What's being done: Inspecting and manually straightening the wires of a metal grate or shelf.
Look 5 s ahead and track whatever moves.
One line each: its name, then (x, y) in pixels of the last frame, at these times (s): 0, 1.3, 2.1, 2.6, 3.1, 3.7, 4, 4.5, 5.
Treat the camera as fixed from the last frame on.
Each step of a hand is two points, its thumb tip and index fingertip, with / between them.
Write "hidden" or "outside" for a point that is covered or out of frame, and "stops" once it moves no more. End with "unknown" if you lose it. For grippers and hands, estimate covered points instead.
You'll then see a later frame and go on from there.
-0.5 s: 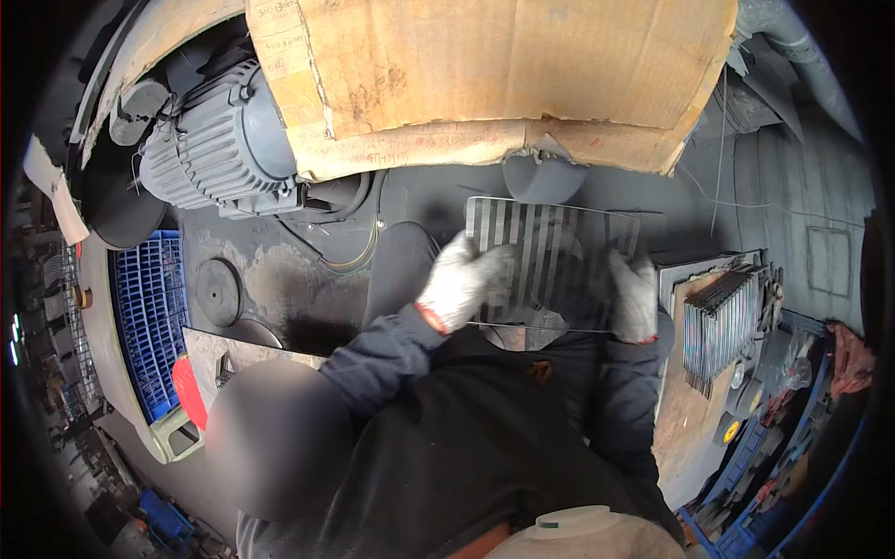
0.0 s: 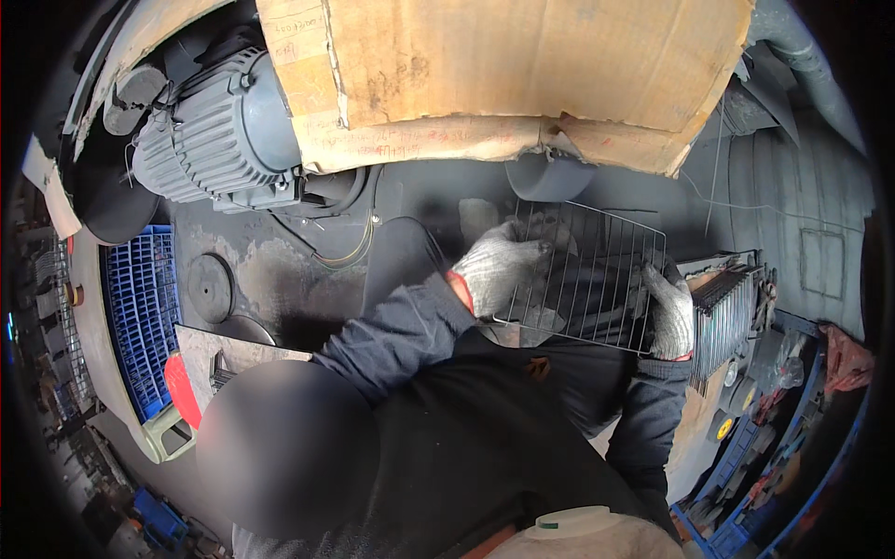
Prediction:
metal wire grate: (582, 277) (433, 296) (511, 291) (527, 266) (573, 272) (568, 268) (477, 262) (474, 256) (528, 261)
left hand: (540, 243)/(543, 237) (369, 312)/(363, 296) (466, 283)/(437, 243) (463, 278)/(456, 269) (535, 245)/(528, 235) (526, 236)/(522, 227) (436, 234)/(434, 230) (424, 224)/(428, 227) (475, 228)/(475, 222)
right hand: (644, 265)/(638, 249) (503, 283)/(502, 261) (562, 302)/(574, 276) (579, 312)/(592, 283) (631, 254)/(629, 243) (623, 241)/(620, 239) (541, 231)/(542, 228) (543, 230)/(531, 234) (587, 239)/(581, 226)

